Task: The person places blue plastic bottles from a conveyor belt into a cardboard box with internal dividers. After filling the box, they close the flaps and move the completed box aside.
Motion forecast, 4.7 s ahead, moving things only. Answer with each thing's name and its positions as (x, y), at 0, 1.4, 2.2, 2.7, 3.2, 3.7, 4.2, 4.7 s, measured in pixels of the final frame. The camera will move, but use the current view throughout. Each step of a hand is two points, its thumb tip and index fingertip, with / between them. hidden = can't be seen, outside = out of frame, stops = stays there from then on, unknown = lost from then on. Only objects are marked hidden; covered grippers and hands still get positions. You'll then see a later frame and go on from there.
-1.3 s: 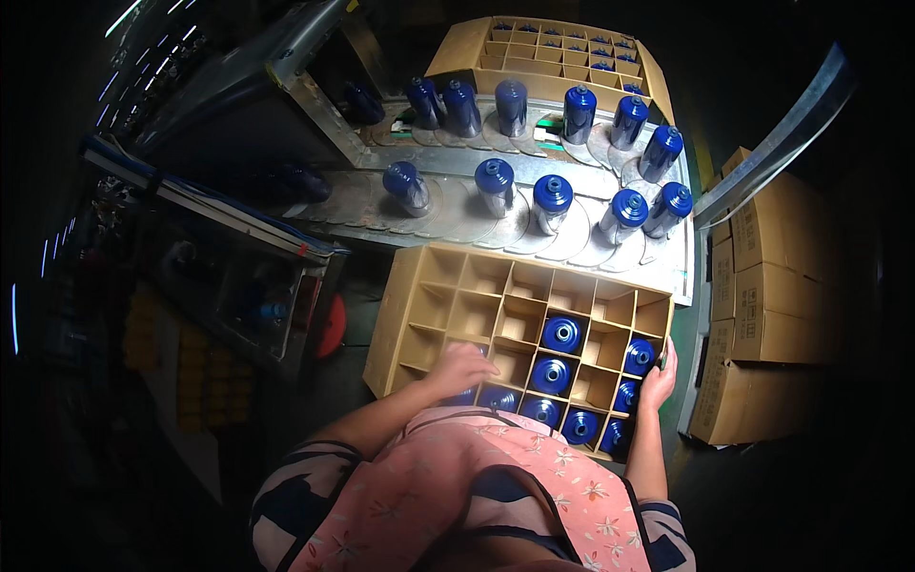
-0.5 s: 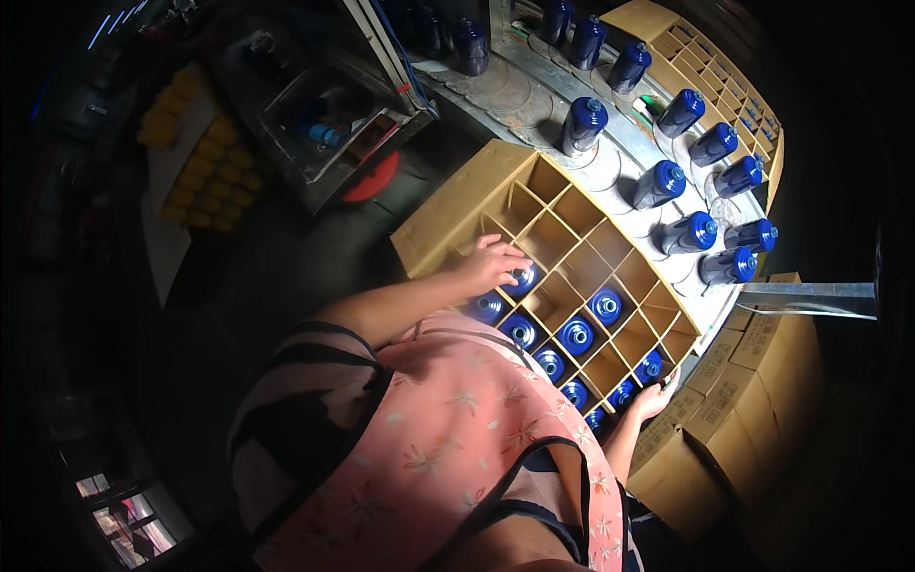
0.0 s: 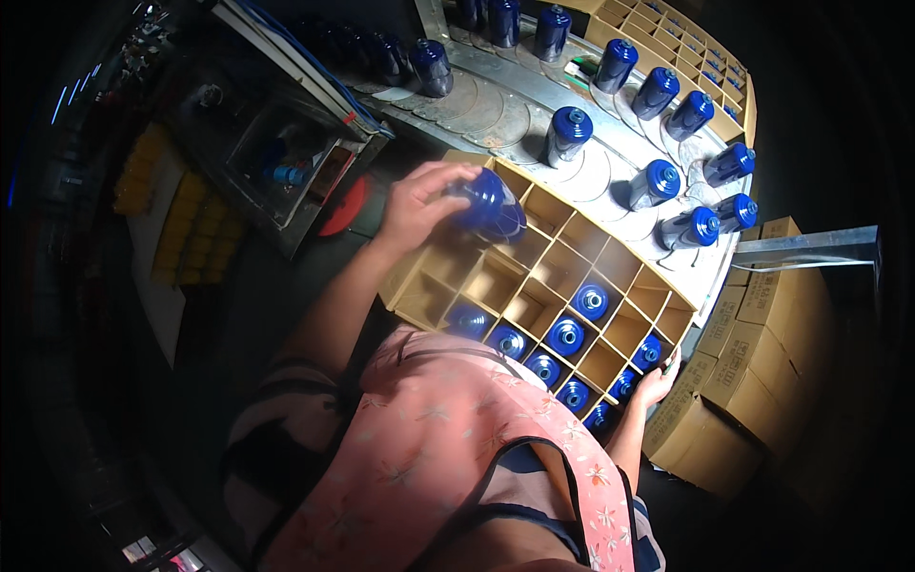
cardboard box with dividers: (543, 286) (572, 306) (555, 298) stops
blue plastic bottle: (490, 204) (683, 217) stops
left hand: (460, 203)/(470, 178) (455, 250)/(444, 224) (453, 245)/(446, 231) stops
right hand: (664, 371)/(680, 349) (661, 341)/(667, 330) (652, 345)/(661, 336) (654, 344)/(662, 335) (652, 344)/(661, 335) (655, 343)/(664, 334) (682, 356)/(691, 342) (683, 358)/(689, 345)

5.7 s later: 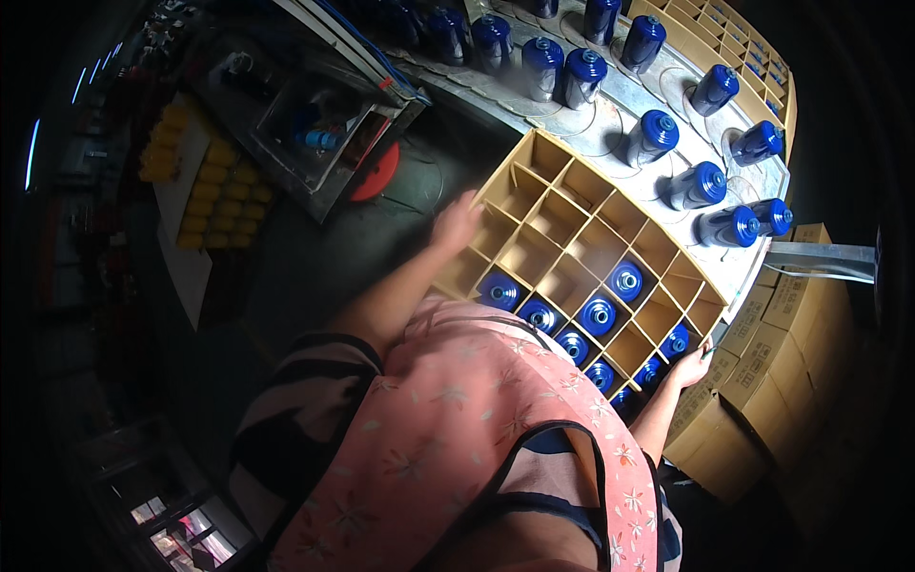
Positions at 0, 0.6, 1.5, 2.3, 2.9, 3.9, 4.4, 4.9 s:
cardboard box with dividers: (583, 270) (587, 268) (600, 276) (575, 266) (567, 262) stops
blue plastic bottle: (540, 67) (540, 67) (691, 164) (692, 171) (692, 171) hidden hidden hidden
left hand: (481, 209)/(474, 194) (490, 190)/(484, 170) (706, 158)/(712, 149) (381, 170)/(374, 166) (340, 159)/(341, 162) stops

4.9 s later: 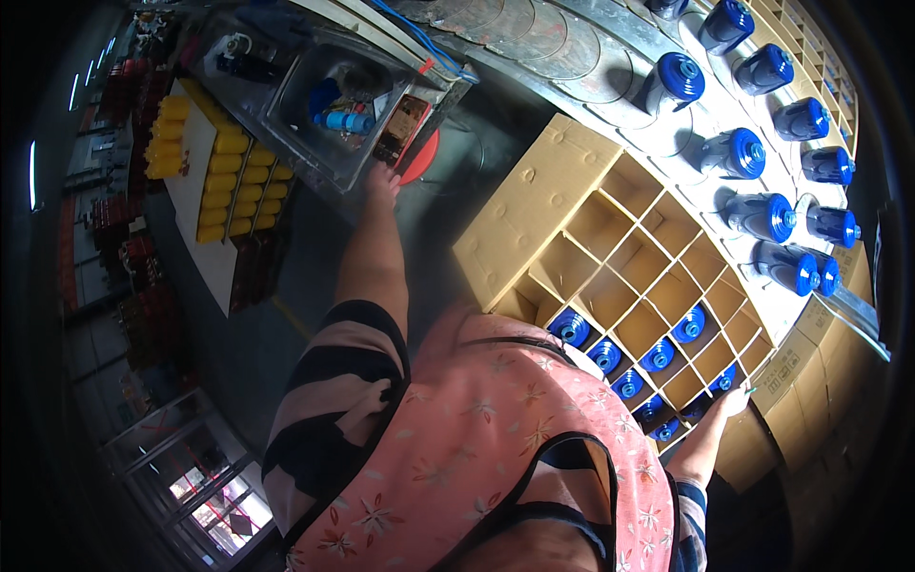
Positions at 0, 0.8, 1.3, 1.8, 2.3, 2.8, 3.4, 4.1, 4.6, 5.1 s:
cardboard box with dividers: (629, 286) (630, 291) (635, 303) (646, 317) (641, 320) (670, 325) (669, 322) (669, 322) (647, 314) (641, 301)
blue plastic bottle: (688, 325) (688, 325) (688, 325) (688, 325) (685, 336) (783, 374) (783, 207) (827, 304) (827, 346) (827, 346)
blue plastic bottle: (722, 378) (722, 378) (722, 378) (722, 378) (715, 386) (733, 407) (763, 398) (848, 355) (851, 385) (851, 385)
blue plastic bottle: hidden hidden hidden hidden (788, 513) (788, 513) (788, 513) (788, 513) (788, 513) (826, 320)
left hand: (381, 159)/(386, 163) (451, 190)/(455, 190) (636, 277)/(644, 263) (640, 288)/(657, 283) (680, 342)/(700, 336) (772, 342)/(792, 325) (759, 176)/(766, 159) (779, 236)/(795, 217) (637, 181)/(647, 159) (719, 134)/(722, 109)
right hand: (747, 376)/(746, 378) (739, 376)/(742, 377) (742, 382)/(741, 378) (735, 380)/(743, 369) (711, 391)/(727, 381) (723, 397)/(737, 390) (745, 389)/(752, 385) (807, 264)/(810, 258) (762, 374)/(764, 366) (710, 410)/(713, 403)

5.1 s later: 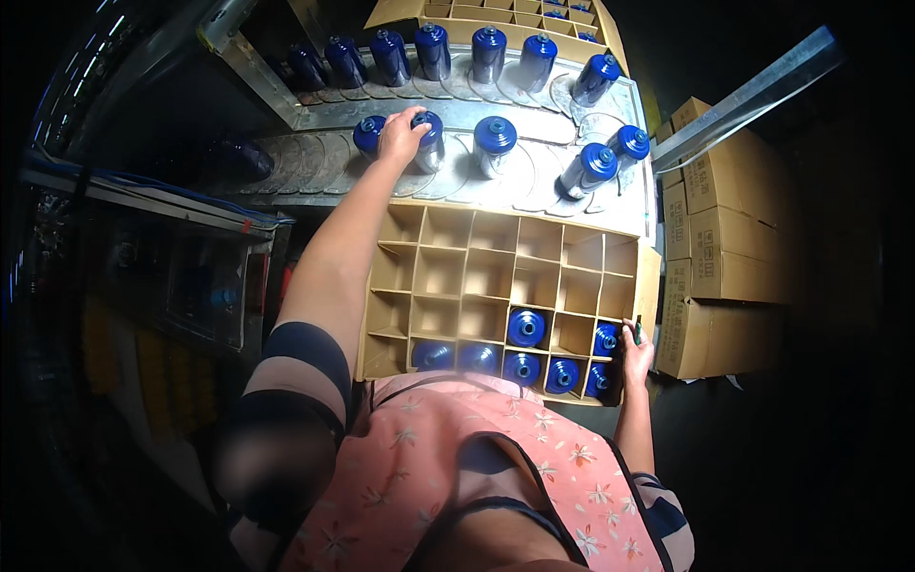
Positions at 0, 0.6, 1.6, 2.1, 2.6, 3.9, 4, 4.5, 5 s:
blue plastic bottle: (526, 327) (526, 327) (526, 327) (532, 339) (527, 325) (604, 132) (636, 132) stops
blue plastic bottle: (606, 339) (612, 340) (612, 345) (610, 349) (614, 347) (620, 318) (633, 305) (648, 145) (617, 158)
blue plastic bottle: (426, 140) (405, 391) stops
left hand: (428, 128)/(421, 110) (461, 262)/(466, 255) (495, 379)/(509, 375) (525, 358)/(540, 347) (517, 309)/(526, 285) (536, 143)/(536, 118) (510, 151)/(512, 128) (390, 275)/(370, 247) (390, 273)/(368, 251)
right hand: (626, 327)/(625, 320) (616, 350)/(621, 333) (608, 353)/(615, 334) (609, 357)/(617, 339) (612, 354)/(621, 339) (620, 321)/(627, 314) (641, 308)/(647, 301) (656, 142)/(663, 138) (657, 185)/(656, 178)

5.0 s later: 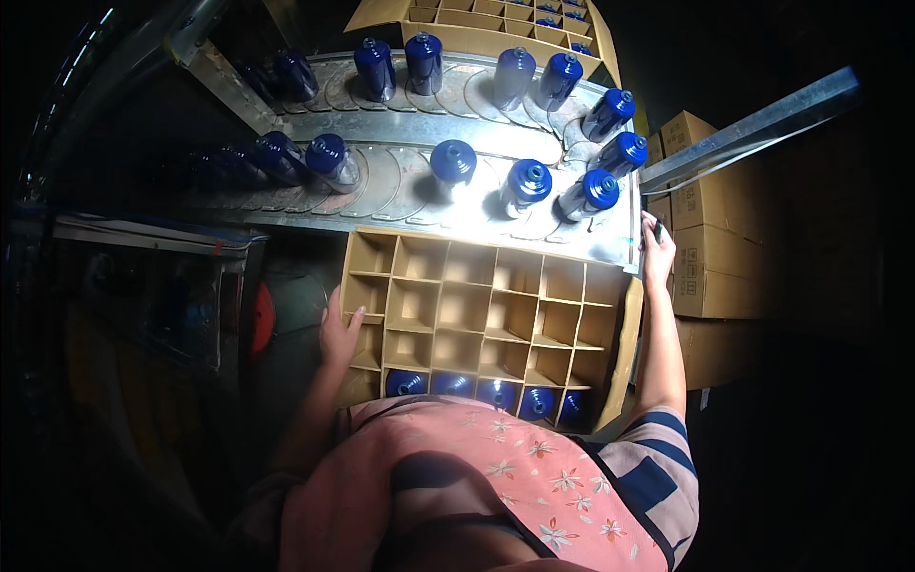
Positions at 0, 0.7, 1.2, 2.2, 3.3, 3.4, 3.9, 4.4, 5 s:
cardboard box with dividers: (483, 329) (468, 337) (468, 337) (468, 337) (473, 331) (481, 327) (477, 332) (463, 332) (478, 333)
blue plastic bottle: (536, 403) (540, 416) (550, 431) (554, 203) (620, 151) stops
blue plastic bottle: (406, 385) (406, 385) (417, 408) (409, 391) (406, 418) (398, 430) (244, 357) (241, 177) (284, 171)
left hand: (360, 311)/(337, 287) (386, 387)/(390, 379) (412, 424)/(421, 410) (408, 406)/(413, 389) (405, 421)/(406, 403) (396, 428)/(395, 408) (232, 326)/(214, 303) (215, 155)/(208, 149) (274, 150)/(265, 142)
right hand: (644, 223)/(644, 214) (537, 435)/(541, 415) (560, 433)/(565, 424) (563, 189)/(573, 184) (633, 334)/(631, 325) (637, 336)/(634, 327) (631, 328)/(628, 321) (618, 315)/(616, 309) (625, 326)/(622, 321)

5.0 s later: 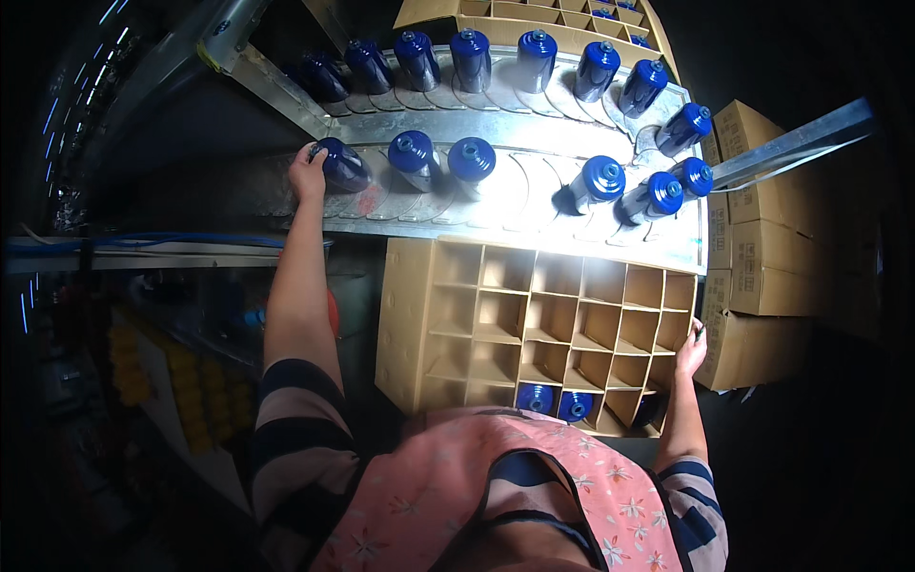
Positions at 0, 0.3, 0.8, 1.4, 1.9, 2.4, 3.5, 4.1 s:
blue plastic bottle: (340, 164) (474, 227) stops
blue plastic bottle: (575, 406) (575, 406) (575, 406) (582, 417) (573, 436) (554, 445) (496, 347) (496, 347)
blue plastic bottle: (646, 413) (646, 413) (646, 413) (646, 413) (644, 430) (640, 433) (553, 209) (592, 342)
left hand: (325, 149)/(315, 142) (431, 140)/(420, 120) (477, 162)/(467, 144) (577, 442)/(593, 435) (566, 449)/(581, 433) (514, 417)/(525, 392) (360, 299)/(365, 286) (502, 412)/(514, 403)
right hand: (697, 324)/(693, 319) (696, 325)/(694, 319) (696, 326)/(694, 322) (677, 375)/(673, 366) (648, 445)/(654, 428) (636, 442)/(645, 427) (571, 191)/(574, 174) (676, 240)/(668, 235)

